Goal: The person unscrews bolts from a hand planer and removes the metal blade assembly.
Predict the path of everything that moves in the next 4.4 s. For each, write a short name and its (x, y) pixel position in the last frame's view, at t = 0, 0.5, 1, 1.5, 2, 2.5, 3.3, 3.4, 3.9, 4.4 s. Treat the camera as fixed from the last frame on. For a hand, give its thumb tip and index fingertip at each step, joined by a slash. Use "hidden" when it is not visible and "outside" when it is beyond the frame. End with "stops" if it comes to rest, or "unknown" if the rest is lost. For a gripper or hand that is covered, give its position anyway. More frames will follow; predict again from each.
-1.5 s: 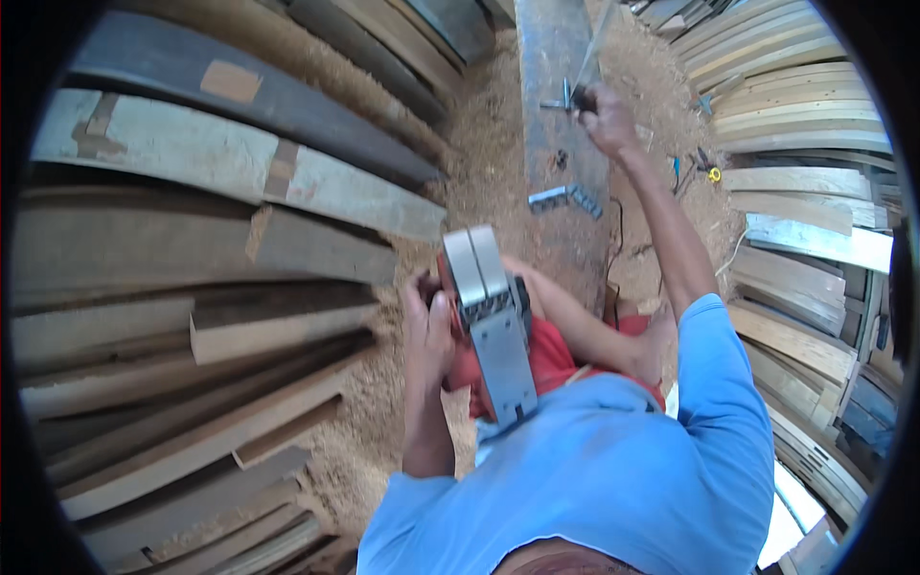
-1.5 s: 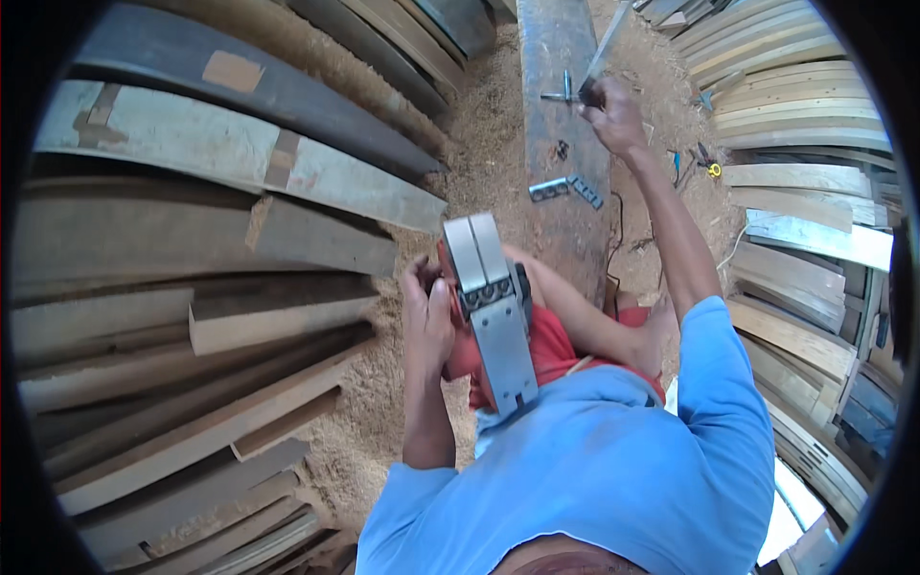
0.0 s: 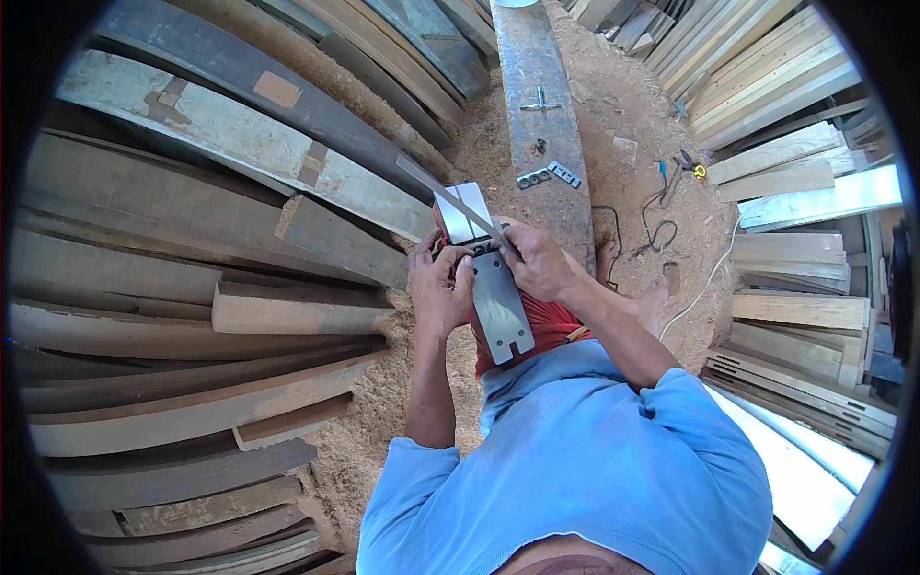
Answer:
steel try square with black handle: (463, 210) (552, 190) (583, 235) (573, 272) (566, 270) stops
left hand: (463, 263)/(463, 253) (434, 252)/(423, 236) (450, 247)/(432, 224) (454, 246)/(434, 222) (456, 243)/(433, 220) (455, 244)/(432, 223) (455, 255)/(431, 226) (455, 255)/(431, 227) (451, 247)/(434, 224) (440, 243)/(432, 225)
right hand: (504, 252)/(499, 242) (578, 235)/(573, 197) (619, 274)/(601, 231) (612, 300)/(589, 266) (611, 303)/(588, 271) (610, 301)/(585, 270) (619, 303)/(593, 270) (619, 304)/(594, 272) (612, 302)/(587, 270) (611, 305)/(588, 273)

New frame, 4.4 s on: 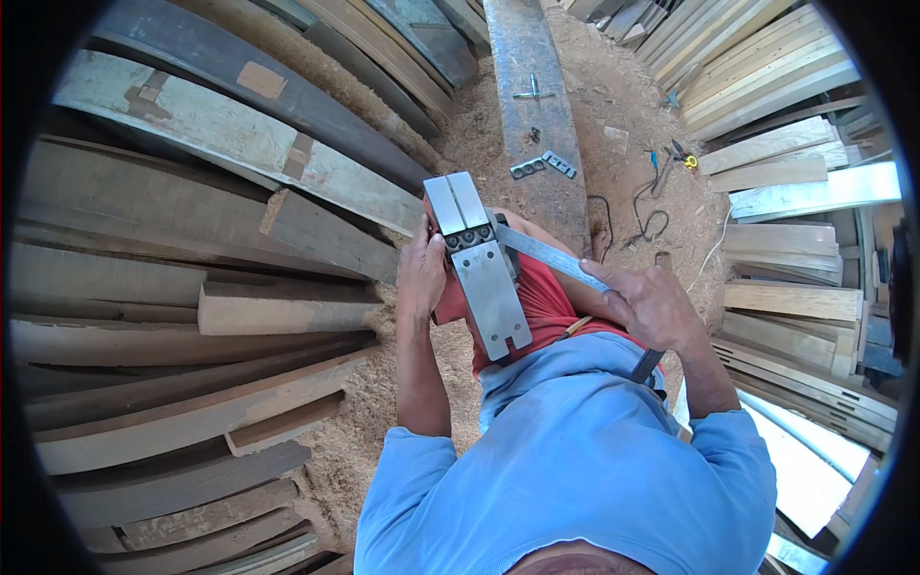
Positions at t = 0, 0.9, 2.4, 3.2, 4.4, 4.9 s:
steel try square with black handle: (569, 266) (492, 273) (464, 338) (467, 333) (469, 335) (474, 329)
left hand: (436, 234)/(426, 216) (427, 221)/(437, 207) (432, 214)/(461, 216) (433, 215)/(461, 219) (430, 215)/(457, 223) (430, 218)/(457, 226)
right hand: (615, 298)/(591, 265) (533, 344)/(499, 333) (456, 376)/(457, 387) (456, 370)/(458, 382) (461, 367)/(462, 378) (470, 364)/(470, 374)

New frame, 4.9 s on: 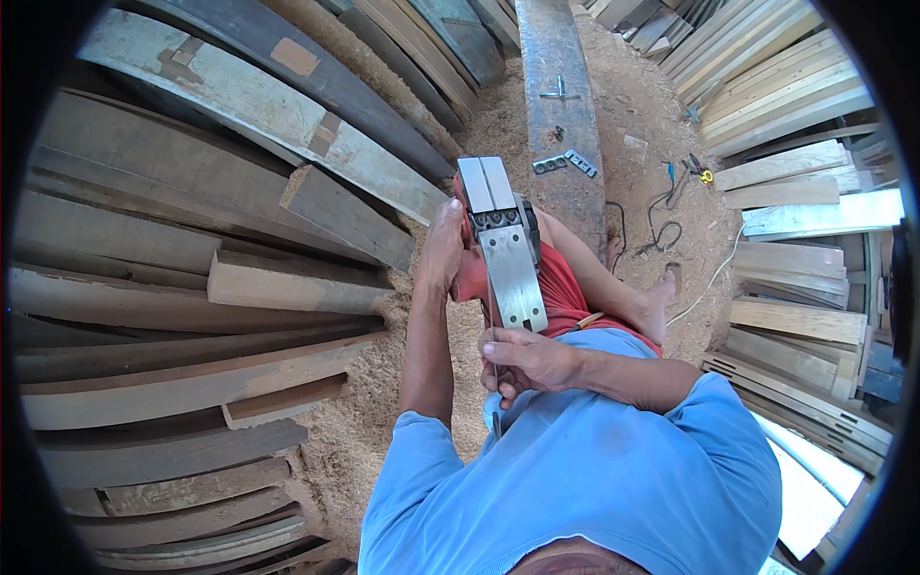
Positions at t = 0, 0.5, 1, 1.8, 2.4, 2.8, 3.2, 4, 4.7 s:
steel try square with black handle: (490, 310) (666, 229) (619, 194) (576, 258) stops
left hand: (453, 202)/(479, 212) (473, 220)/(464, 207) (471, 227)/(466, 209) (465, 222)/(458, 208) stops
right hand: (484, 344)/(483, 356) (625, 259)/(614, 212) (639, 240)/(634, 190) (606, 283)/(583, 245) (604, 279)/(582, 243) (603, 282)/(581, 245) (610, 284)/(590, 246) (602, 284)/(580, 247) (611, 286)/(589, 247)

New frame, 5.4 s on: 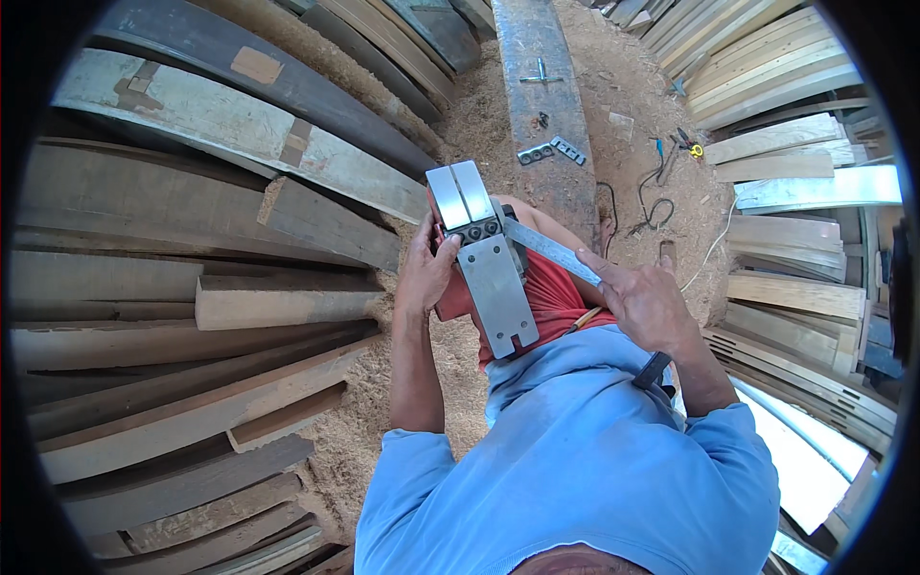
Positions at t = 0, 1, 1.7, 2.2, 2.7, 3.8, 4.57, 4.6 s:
steel try square with black handle: (576, 267) hidden (624, 215) (474, 315) stops
left hand: (457, 237)/(448, 208) (456, 238)/(445, 205) (441, 224)/(449, 207) (451, 225)/(448, 206) (439, 205)/(465, 209) (435, 204)/(466, 217) (430, 207)/(466, 206) (430, 207)/(465, 207)
right hand: (612, 286)/(588, 251) (578, 250)/(578, 244) (620, 232)/(570, 232) (466, 343)/(461, 362) (461, 343)/(466, 369) (468, 334)/(468, 361) stops

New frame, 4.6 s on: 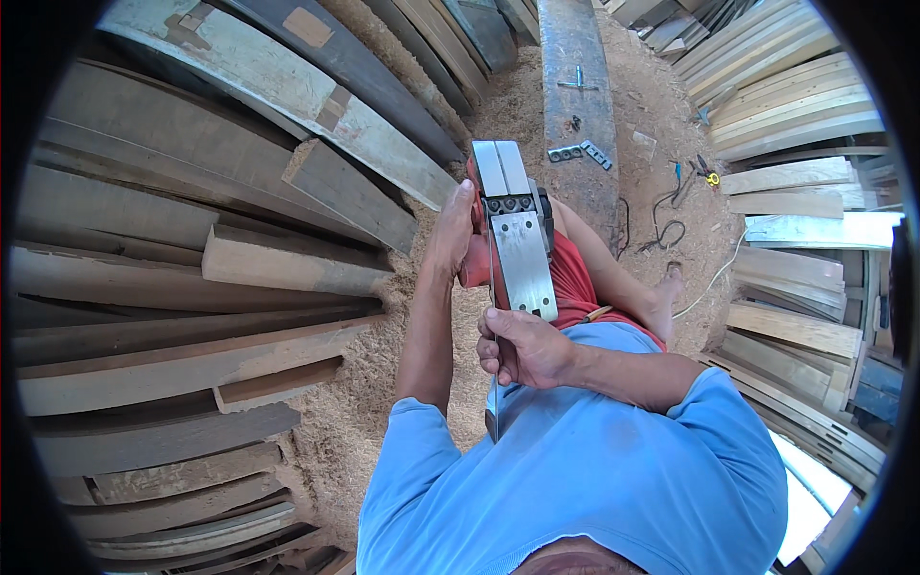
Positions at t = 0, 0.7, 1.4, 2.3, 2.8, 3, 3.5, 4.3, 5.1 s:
steel try square with black handle: (492, 287) (502, 289) (629, 217) (586, 249) (585, 246) (584, 246) (586, 246) (615, 204) (627, 158)
left hand: (464, 183)/(497, 190) (471, 186)/(491, 189) (483, 208)/(473, 188) (481, 202)/(475, 189) (481, 201)/(474, 190) (478, 203)/(472, 192) (478, 205)/(475, 191) (481, 219)/(475, 190) (477, 218)/(470, 191)
right hand: (488, 306)/(487, 333) (503, 304)/(484, 328) (640, 246)/(634, 199) (604, 273)/(585, 229) (600, 271)/(583, 229) (599, 271)/(581, 229) (602, 273)/(582, 228) (620, 232)/(610, 204) (633, 179)/(622, 158)

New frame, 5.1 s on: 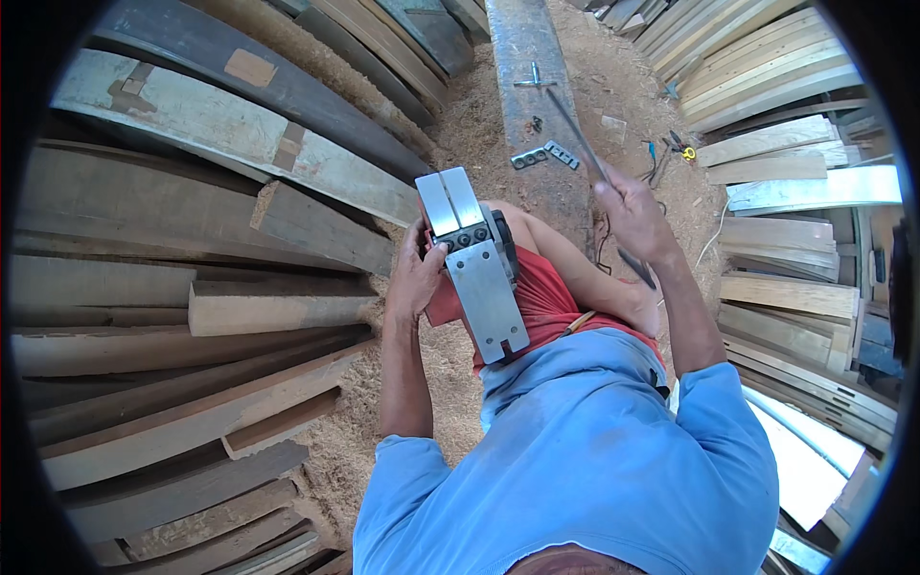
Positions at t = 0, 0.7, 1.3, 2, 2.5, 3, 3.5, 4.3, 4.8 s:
red electric hand planer: (471, 260) (473, 260) (476, 260) (478, 258) (477, 260) (482, 265) (482, 260) (492, 251) (493, 249)
steel try square with black handle: (591, 158) (509, 166) (513, 193) stops
metal T-handle socket wrench: (535, 79) (535, 79) (535, 79) (535, 79) (535, 79) (535, 79) (537, 87) (527, 231) (521, 228)
left hand: (442, 246)/(432, 216) (438, 243)/(431, 220) (446, 244)/(434, 216) (453, 239)/(438, 214) (449, 241)/(433, 218) (453, 259)/(431, 228) (456, 254)/(431, 224) (470, 236)/(443, 208) (469, 234)/(447, 206)
right hand: (598, 183)/(584, 160) (505, 173)/(506, 166) (534, 204)/(531, 199) (496, 235)/(498, 226) (488, 230)/(494, 223) (532, 104)/(530, 96) (535, 97)/(540, 96) (545, 240)/(529, 220) (530, 235)/(526, 224)

